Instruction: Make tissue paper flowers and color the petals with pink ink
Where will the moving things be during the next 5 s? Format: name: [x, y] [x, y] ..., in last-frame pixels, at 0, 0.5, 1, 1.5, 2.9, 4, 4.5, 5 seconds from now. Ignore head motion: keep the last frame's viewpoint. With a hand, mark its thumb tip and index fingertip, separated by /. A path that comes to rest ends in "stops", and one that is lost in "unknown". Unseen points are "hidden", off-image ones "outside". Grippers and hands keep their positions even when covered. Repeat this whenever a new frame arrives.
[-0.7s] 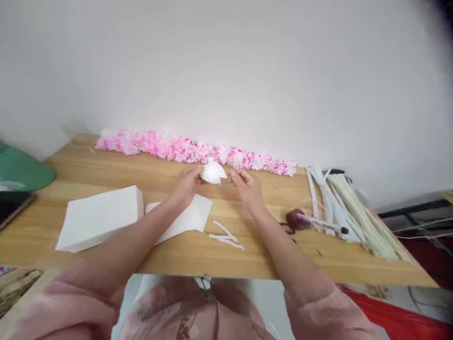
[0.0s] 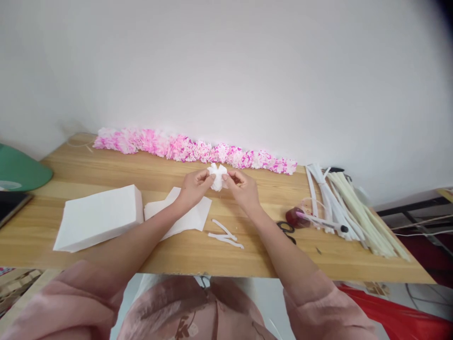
left hand: [216, 176]/[211, 186] [216, 178]/[217, 184] [215, 178]/[218, 183] [212, 170]/[214, 173] [210, 170]/[211, 179] [217, 176]/[214, 178] [216, 177]/[216, 179] [216, 175]/[211, 169]

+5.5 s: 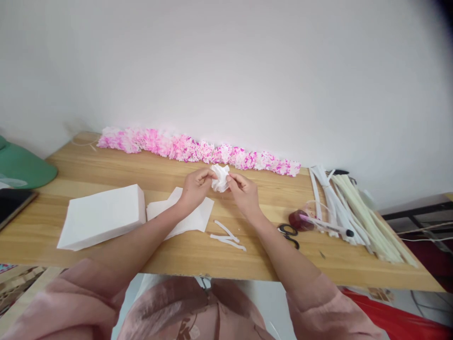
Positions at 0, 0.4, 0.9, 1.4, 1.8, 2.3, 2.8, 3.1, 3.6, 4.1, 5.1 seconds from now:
left hand: [212, 178]/[216, 180] [219, 179]/[217, 180] [220, 178]/[219, 182] [219, 175]/[217, 181] [220, 181]/[216, 182] [218, 175]/[213, 168] [211, 169]/[210, 166] [218, 182]/[216, 164] [215, 180]/[214, 164] [220, 182]/[218, 181] [218, 179]/[217, 181]

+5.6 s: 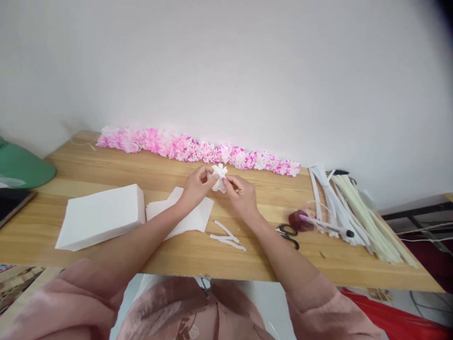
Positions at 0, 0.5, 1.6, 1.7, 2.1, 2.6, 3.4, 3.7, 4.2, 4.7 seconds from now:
left hand: [219, 175]/[215, 176] [215, 172]/[211, 168] [221, 179]/[216, 183] [219, 179]/[215, 182] [215, 170]/[212, 179] [217, 178]/[222, 176] [213, 168]/[214, 173] [225, 184]/[219, 181] [217, 179]/[215, 180] [217, 174]/[214, 176]
right hand: [225, 181]/[220, 181] [224, 182]/[219, 183] [225, 180]/[221, 182] [224, 181]/[220, 183] [227, 177]/[223, 180] [223, 182]/[218, 183] [228, 175]/[224, 178] [231, 173]/[227, 177] [231, 173]/[228, 177] [225, 179]/[223, 179]

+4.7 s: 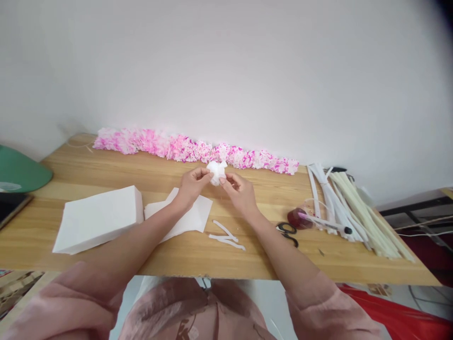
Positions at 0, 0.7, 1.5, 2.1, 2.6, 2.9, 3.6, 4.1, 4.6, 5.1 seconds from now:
left hand: [215, 174]/[212, 176] [220, 179]/[214, 180] [217, 177]/[214, 180] [222, 182]/[214, 187] [217, 181]/[214, 186] [217, 177]/[216, 182] [216, 173]/[213, 180] [216, 176]/[213, 179] [210, 168]/[207, 173] [210, 172]/[208, 175]
right hand: [223, 178]/[221, 178] [226, 176]/[223, 180] [226, 178]/[224, 174] [227, 179]/[224, 181] [227, 177]/[225, 178] [229, 175]/[227, 176] [231, 173]/[230, 174] [226, 179]/[223, 181] [225, 179]/[222, 180] [223, 181]/[219, 182]

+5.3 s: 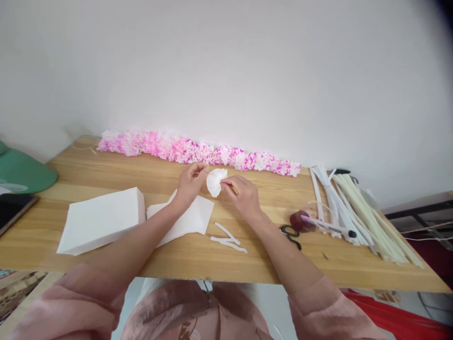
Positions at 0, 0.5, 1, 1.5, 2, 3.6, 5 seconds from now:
white tissue paper flower: [216, 180] [213, 184] [213, 182] [218, 181] [223, 174] [232, 175] [222, 179]
left hand: [210, 170]/[210, 171] [214, 173]/[210, 177] [209, 169]/[206, 175] [212, 179]/[217, 178] [211, 171]/[209, 176] [225, 190]/[227, 180] [228, 186]/[226, 184]
right hand: [224, 183]/[220, 185] [220, 188]/[216, 189] [223, 186]/[217, 187] [225, 185]/[218, 186] [232, 179]/[228, 179] [229, 181]/[231, 176] [221, 187]/[221, 185]

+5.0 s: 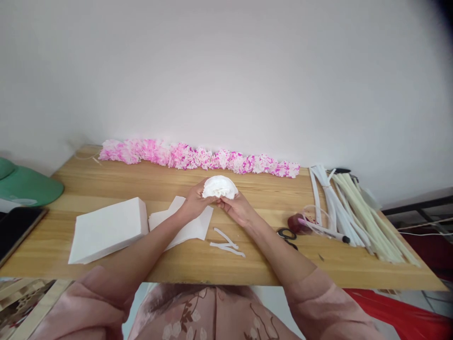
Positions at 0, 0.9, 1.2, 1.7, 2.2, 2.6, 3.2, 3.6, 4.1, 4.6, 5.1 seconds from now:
left hand: [225, 195]/[223, 191] [221, 186]/[218, 186] [218, 190]/[214, 189] [213, 194]/[207, 194] [209, 187]/[205, 187] [213, 187]/[215, 187] [224, 200]/[218, 208] [221, 201]/[218, 200] [215, 194]/[214, 195] [216, 192]/[215, 195] [219, 196]/[219, 194]
right hand: [219, 195]/[219, 192] [224, 189]/[222, 183] [222, 191]/[220, 185] [220, 191]/[219, 191] [220, 192]/[223, 170] [222, 190]/[224, 172] [230, 185]/[231, 170] [227, 187]/[227, 173] [222, 189]/[224, 172] [219, 192]/[217, 187] [222, 190]/[217, 190]

